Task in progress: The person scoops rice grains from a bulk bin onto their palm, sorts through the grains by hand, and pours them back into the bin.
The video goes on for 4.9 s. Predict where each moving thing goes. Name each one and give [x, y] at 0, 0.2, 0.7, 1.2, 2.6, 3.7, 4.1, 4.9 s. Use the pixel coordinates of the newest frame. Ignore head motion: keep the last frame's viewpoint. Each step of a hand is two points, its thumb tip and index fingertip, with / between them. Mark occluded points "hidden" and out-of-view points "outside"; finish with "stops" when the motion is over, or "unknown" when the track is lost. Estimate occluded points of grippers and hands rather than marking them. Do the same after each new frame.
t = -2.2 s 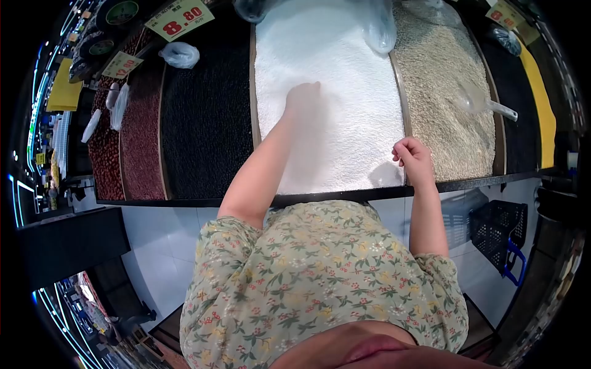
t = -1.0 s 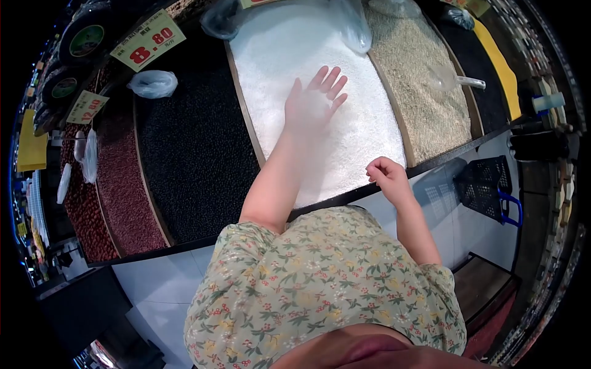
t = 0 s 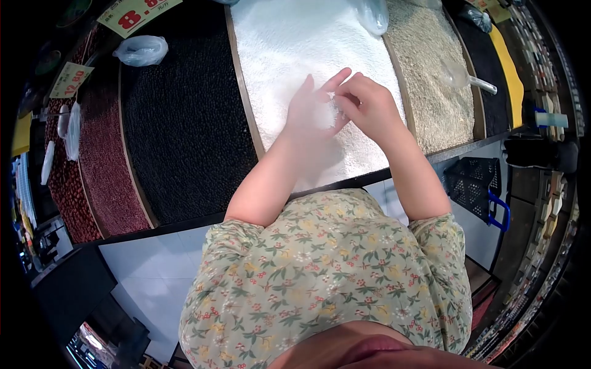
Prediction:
left hand: [307, 76]/[346, 70] [312, 76]/[347, 74] [296, 79]/[337, 70] [293, 79]/[341, 72] [290, 79]/[344, 74] [293, 81]/[344, 74] [285, 83]/[332, 73] [286, 81]/[334, 70]
right hand: [340, 100]/[342, 94] [335, 96]/[328, 96] [360, 96]/[361, 95] [365, 109]/[364, 104] [340, 109]/[339, 105] [349, 109]/[352, 103] [355, 105]/[352, 103] [347, 105]/[342, 101]

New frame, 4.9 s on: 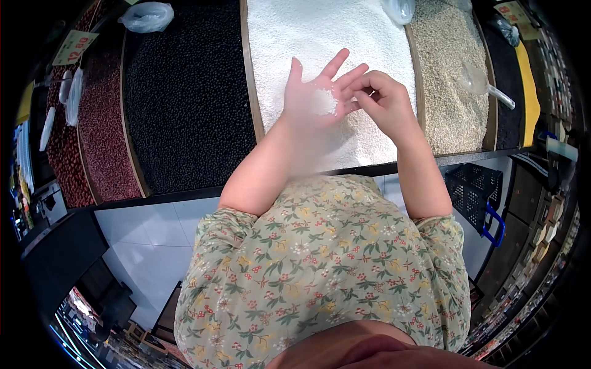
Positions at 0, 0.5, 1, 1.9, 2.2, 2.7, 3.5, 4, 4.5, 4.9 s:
handful of white rice grains: [322, 101] [324, 103] [321, 103] [315, 96] [322, 97] [319, 99] [331, 105] [331, 108] stops
left hand: [294, 58]/[348, 52] [295, 59]/[351, 57] [300, 59]/[348, 60] [286, 57]/[335, 49] [290, 56]/[340, 48] [285, 60]/[337, 48] [320, 67]/[353, 64] [306, 63]/[359, 70] [317, 75]/[347, 76] [339, 86]/[349, 83]
right hand: [357, 92]/[353, 87] [343, 90]/[339, 84] [337, 78]/[335, 73] [347, 13]/[342, 5] [379, 92]/[375, 80] [358, 97]/[355, 89] [340, 92]/[341, 88] [346, 85]/[345, 82] [339, 94]/[331, 89] [337, 95]/[331, 91]

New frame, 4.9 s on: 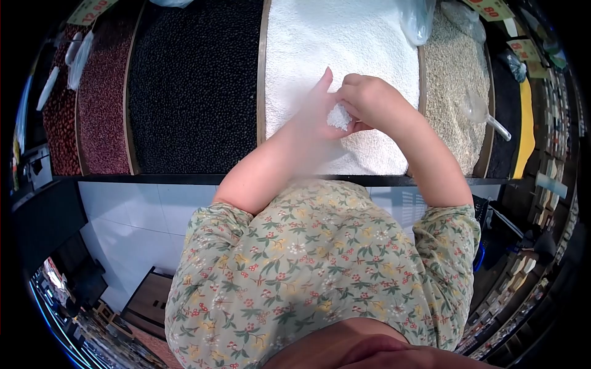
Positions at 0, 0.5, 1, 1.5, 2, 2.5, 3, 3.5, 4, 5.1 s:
handful of white rice grains: [339, 116] [334, 113] [327, 110] [324, 116] [321, 103] [331, 102] [330, 107] [335, 113] [338, 120] [328, 107]
left hand: [350, 94]/[358, 92] [323, 64]/[368, 82] [318, 64]/[362, 79] [316, 69]/[357, 81] [299, 61]/[346, 60] [307, 62]/[356, 61] [303, 64]/[357, 62] [309, 65]/[364, 70] [318, 72]/[373, 83] [304, 67]/[355, 64]
right hand: [346, 101]/[341, 97] [364, 55]/[359, 57] [344, 13]/[343, 13] outside [393, 29]/[385, 31] [397, 127]/[393, 125] [363, 112]/[363, 106] [360, 114]/[358, 108] [363, 121]/[363, 117] [366, 112]/[365, 107]

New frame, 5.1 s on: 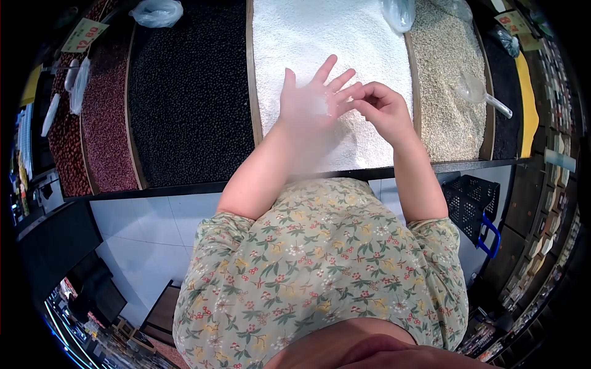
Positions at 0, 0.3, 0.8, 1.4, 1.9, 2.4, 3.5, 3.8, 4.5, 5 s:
handful of white rice grains: [317, 104] [319, 103] [320, 102] [320, 103] hidden hidden hidden [323, 107] [313, 107] [304, 107]
right hand: [354, 104]/[353, 99] [352, 102]/[350, 97] [348, 101]/[348, 96] [341, 99]/[338, 95] [338, 105]/[337, 99] [340, 108]/[339, 102] [347, 113]/[344, 109] [348, 94]/[347, 95] outside/[300, 2] outside

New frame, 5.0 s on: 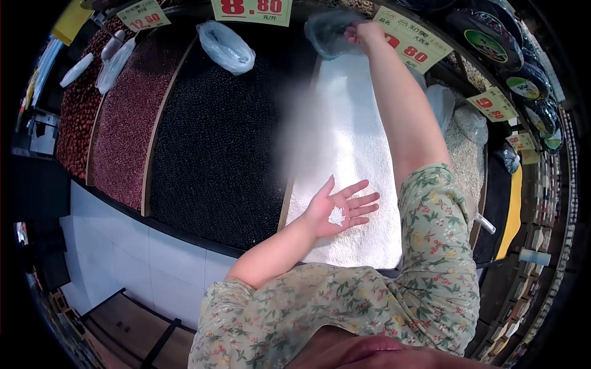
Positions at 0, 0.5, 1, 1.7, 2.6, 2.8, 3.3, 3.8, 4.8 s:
handful of white rice grains: [336, 217] [338, 218] [327, 219] [346, 205] [363, 212] [362, 213] [368, 224] [360, 216] [356, 205]
left hand: [333, 175]/[368, 183] [334, 177]/[368, 183] [317, 177]/[354, 179] [338, 169]/[371, 171] [349, 172]/[393, 176] [346, 173]/[390, 175] [358, 183]/[399, 193] [351, 178]/[384, 182] [339, 168]/[376, 169]
right hand: [356, 27]/[351, 25] [355, 34]/[353, 32] [345, 29]/[344, 33] [426, 194]/[421, 191] [389, 220]/[391, 216] [386, 217]/[387, 212] [383, 226]/[383, 221] [395, 221]/[397, 219] [383, 221]/[382, 217]

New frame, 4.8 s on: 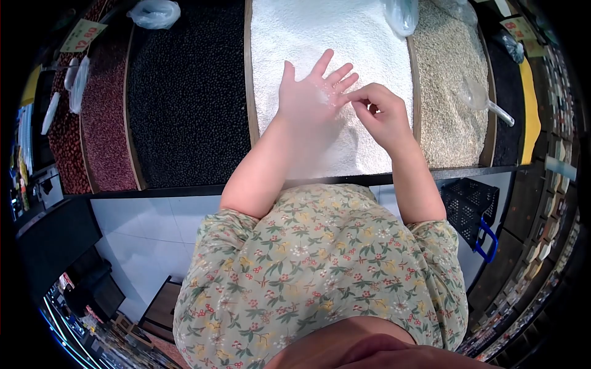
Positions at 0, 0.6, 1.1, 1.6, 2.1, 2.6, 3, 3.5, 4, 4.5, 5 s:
right hand: [356, 104]/[352, 98] [345, 103]/[341, 95] [352, 98]/[349, 89] [335, 95]/[334, 90] [328, 99]/[331, 97] [328, 89]/[334, 92] [338, 66]/[334, 69] outside outside [416, 163]/[413, 166] [412, 192]/[408, 193]

